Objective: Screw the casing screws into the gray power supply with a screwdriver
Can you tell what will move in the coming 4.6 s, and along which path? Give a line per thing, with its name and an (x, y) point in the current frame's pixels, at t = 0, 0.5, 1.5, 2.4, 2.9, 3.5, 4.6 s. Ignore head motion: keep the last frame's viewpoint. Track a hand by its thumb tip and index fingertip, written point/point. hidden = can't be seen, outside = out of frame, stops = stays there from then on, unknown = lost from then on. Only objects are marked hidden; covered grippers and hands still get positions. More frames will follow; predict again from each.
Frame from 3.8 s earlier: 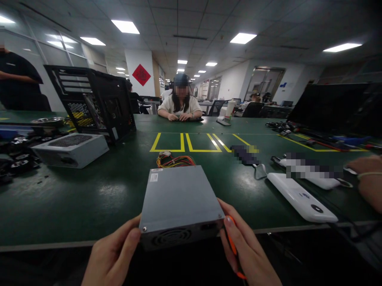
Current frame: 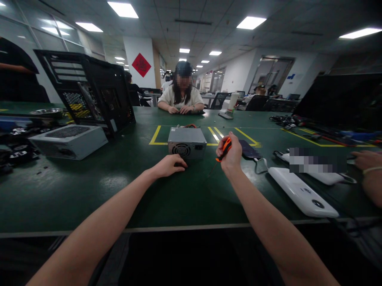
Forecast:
orange and black screwdriver: (221, 156) (219, 157) (207, 191) (198, 193) (196, 191) (197, 190) (201, 169)
left hand: (184, 169)/(187, 167) (187, 161)/(186, 162) (189, 153)/(188, 159) (191, 155)/(190, 162) (190, 152)/(189, 160) (190, 156)/(189, 162) (184, 151)/(188, 159)
right hand: (232, 130)/(224, 141) (228, 132)/(221, 143) (206, 201)/(202, 197) (193, 204)/(189, 199) (193, 205)/(188, 197) (194, 204)/(189, 197) (198, 179)/(196, 175)

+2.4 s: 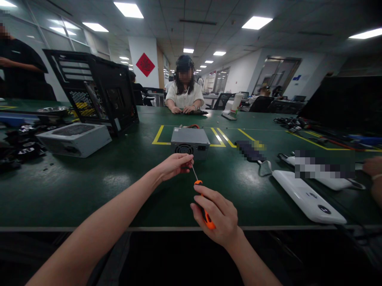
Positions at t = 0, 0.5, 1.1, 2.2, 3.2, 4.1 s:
orange and black screwdriver: (201, 195) (200, 193) (200, 191) (204, 170) (205, 164) (208, 161)
left hand: (195, 156)/(193, 162) (193, 152)/(192, 160) (194, 156)/(192, 162) (187, 151)/(191, 159) (184, 149)/(186, 155) (185, 154)/(191, 147)
right hand: (196, 205)/(193, 201) (196, 207)/(191, 198) (197, 206)/(193, 198) (201, 180)/(199, 176) (205, 173)/(203, 170) (208, 167)/(206, 161)

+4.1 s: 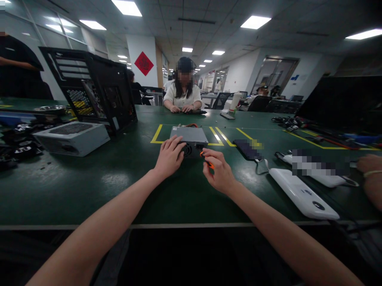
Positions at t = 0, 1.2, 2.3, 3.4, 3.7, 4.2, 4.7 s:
orange and black screwdriver: (206, 159) (206, 158) (203, 159) (204, 156) (205, 155) (206, 154) (209, 147)
left hand: (184, 153)/(189, 146) (188, 160)/(191, 151) (187, 157)/(190, 150) (185, 154)/(191, 142) stops
right hand: (205, 165)/(203, 159) (206, 164)/(203, 158) (205, 167)/(200, 163) (205, 165)/(199, 161) (206, 164)/(200, 160) (206, 163)/(202, 161) (211, 155)/(206, 150)

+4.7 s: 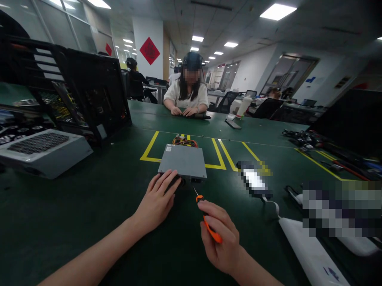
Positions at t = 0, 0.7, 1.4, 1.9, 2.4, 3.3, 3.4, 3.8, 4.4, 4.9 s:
orange and black screwdriver: (204, 211) (211, 206) (209, 216) (198, 221) (198, 229) (199, 225) (198, 226) (197, 231) (193, 233) (194, 234)
left hand: (172, 194)/(182, 180) (174, 195)/(185, 182) (171, 197)/(181, 186) (167, 196)/(179, 188) (164, 196)/(175, 196) (174, 195)/(185, 187) (174, 194)/(185, 187) (174, 196)/(186, 187) stops
right hand: (206, 224)/(199, 224) (216, 219)/(215, 214) (210, 222)/(212, 223) (194, 234)/(190, 238) (197, 235)/(192, 239) (197, 233)/(196, 235) (194, 235)/(194, 237) (190, 239)/(193, 240) (188, 242)/(189, 244) (184, 247)/(189, 244)

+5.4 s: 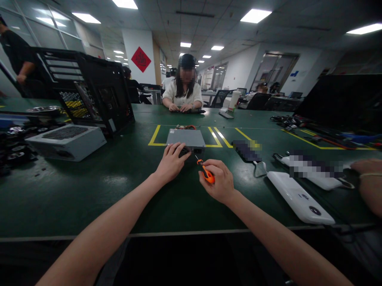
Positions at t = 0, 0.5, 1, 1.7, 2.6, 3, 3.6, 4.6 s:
right hand: (202, 174)/(202, 169) (204, 172)/(198, 169) (200, 177)/(193, 175) (203, 173)/(198, 169) (203, 174)/(197, 171) (203, 173)/(197, 170) (203, 174)/(197, 171) (200, 175)/(195, 174)

